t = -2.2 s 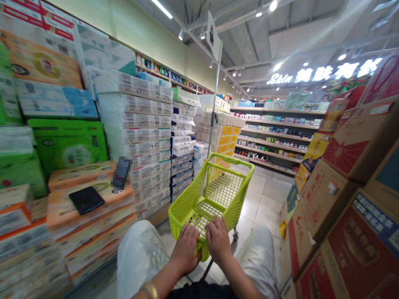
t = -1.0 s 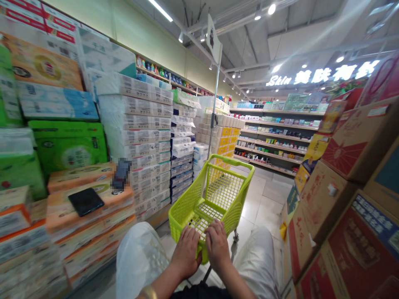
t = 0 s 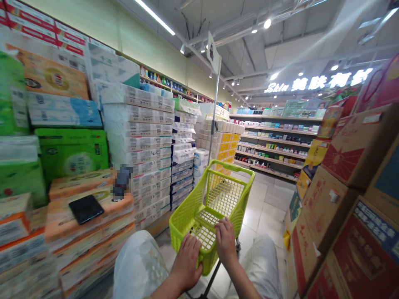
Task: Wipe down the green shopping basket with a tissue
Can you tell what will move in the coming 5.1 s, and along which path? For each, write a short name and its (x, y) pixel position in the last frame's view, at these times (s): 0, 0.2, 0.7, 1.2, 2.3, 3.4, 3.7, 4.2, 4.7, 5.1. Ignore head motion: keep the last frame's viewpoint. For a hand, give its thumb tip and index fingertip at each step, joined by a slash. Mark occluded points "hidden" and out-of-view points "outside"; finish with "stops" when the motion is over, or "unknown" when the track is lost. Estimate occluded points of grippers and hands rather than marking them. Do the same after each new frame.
green shopping cart: (211, 210) (210, 211) (210, 211) (211, 210) (214, 210) (213, 209) (213, 203) (208, 204) (214, 206) (221, 210)
white tissue: hidden hidden hidden hidden hidden hidden hidden (193, 226) (191, 222) (201, 215)
left hand: (196, 264)/(202, 244) (194, 264)/(200, 244) (194, 262)/(200, 243) (197, 261)/(201, 247) (199, 262)/(201, 250) (196, 259)/(199, 245) (194, 245)/(198, 236) (168, 234)/(175, 230) (167, 227)/(175, 225) (187, 229)/(194, 213)
right hand: (218, 229)/(213, 228) (220, 225)/(215, 224) (221, 221)/(217, 221) (219, 226)/(214, 227) (209, 245)/(205, 245) (212, 234)/(209, 234) (212, 221)/(210, 223) (190, 231)/(190, 222) (191, 226)/(189, 221) (201, 218)/(201, 211)

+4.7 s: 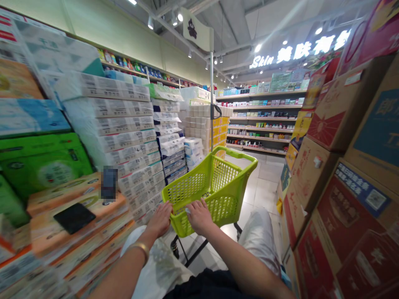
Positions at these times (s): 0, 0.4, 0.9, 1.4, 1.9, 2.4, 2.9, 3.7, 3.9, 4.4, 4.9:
green shopping cart: (208, 191) (216, 193) (217, 196) (216, 195) (216, 197) (215, 195) (215, 197) stops
white tissue: (188, 210) (197, 202) (234, 190) (208, 202) (243, 188) (209, 205) (221, 201) (214, 205) (208, 211) (232, 193) (232, 194)
left hand: (165, 218)/(173, 215) (185, 217)/(190, 201) (187, 220)/(192, 209) (188, 221)/(192, 208) (187, 226)/(191, 210) (190, 228)/(194, 212) (194, 232)/(195, 214) (193, 233)/(195, 214) stops
right hand: (188, 213)/(185, 209) (197, 204)/(196, 198) (234, 191)/(232, 189) (206, 207)/(206, 203) (245, 190)/(242, 185) (209, 209)/(208, 206) (221, 202)/(220, 200) (214, 205)/(214, 202) (211, 216)/(206, 209) (235, 196)/(232, 190) (233, 197)/(230, 193)

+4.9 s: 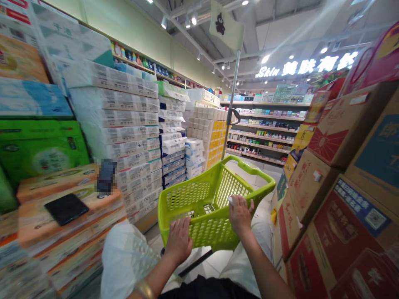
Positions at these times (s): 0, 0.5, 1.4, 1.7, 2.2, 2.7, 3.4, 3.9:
green shopping cart: (212, 203) (213, 202) (210, 203) (210, 203) (211, 205) (210, 206) (208, 206) (205, 210)
white tissue: (231, 200) (205, 215) (220, 201) (218, 202) (234, 196) (234, 199) (241, 193) (224, 207)
left hand: (186, 238)/(191, 219) (186, 238)/(190, 219) (184, 235)/(190, 217) (184, 235)/(189, 217) (185, 236)/(189, 218) (184, 237)/(189, 221) (184, 235)/(189, 220) (177, 237)/(183, 224)
right hand: (231, 202)/(228, 199) (205, 218)/(202, 214) (221, 201)/(219, 203) (220, 202)/(217, 204) (234, 196)/(232, 197) (234, 198)/(232, 198) (240, 193)/(238, 194) (224, 207)/(223, 209)

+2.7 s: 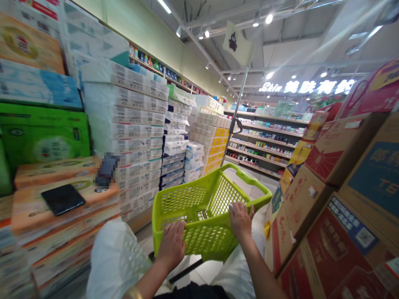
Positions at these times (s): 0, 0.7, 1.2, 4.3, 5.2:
white tissue: (231, 206) (239, 201) (221, 213) (219, 218) (222, 214)
right hand: (232, 205)/(230, 205) (238, 200)/(236, 202) (222, 213)/(220, 216) (218, 216)/(218, 217) (223, 214)/(222, 214)

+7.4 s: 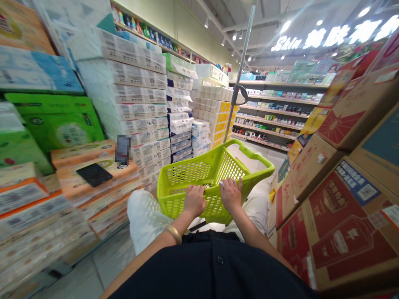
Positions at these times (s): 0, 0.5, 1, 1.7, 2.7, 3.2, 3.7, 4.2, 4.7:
white tissue: (221, 184) (236, 178) (246, 175) (248, 175) (223, 185) (228, 183) (246, 176) (241, 178) (221, 186)
right hand: (221, 184)/(220, 184) (235, 177)/(234, 178) (245, 175)/(244, 175) (248, 173)/(247, 173) (224, 184)/(222, 185) (228, 182)/(227, 182) (247, 174)/(245, 175) (240, 177)/(239, 177) (221, 186)/(219, 187)

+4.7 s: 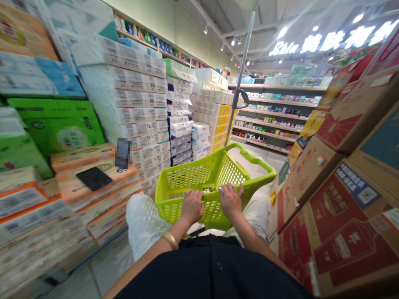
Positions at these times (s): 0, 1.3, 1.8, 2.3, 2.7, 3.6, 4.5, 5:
green shopping cart: (211, 186) (214, 182) (215, 181) (215, 182) (219, 180) (209, 174) (203, 173) (204, 174)
white tissue: (221, 189) (256, 171) (245, 171) (242, 174) (241, 173) (222, 166) (207, 159) (218, 161)
left hand: (200, 204)/(204, 196) (200, 197)/(204, 188) (194, 187)/(195, 173) (228, 201)/(227, 177) (224, 195)/(227, 174) (204, 165)/(204, 168) (202, 165)/(198, 171) (205, 167)/(200, 174)
right hand: (221, 190)/(219, 190) (257, 170)/(255, 170) (244, 171)/(245, 173) (242, 175)/(243, 176) (240, 173)/(242, 177) (222, 168)/(220, 166) (208, 160)/(207, 164) (207, 166)/(204, 164)

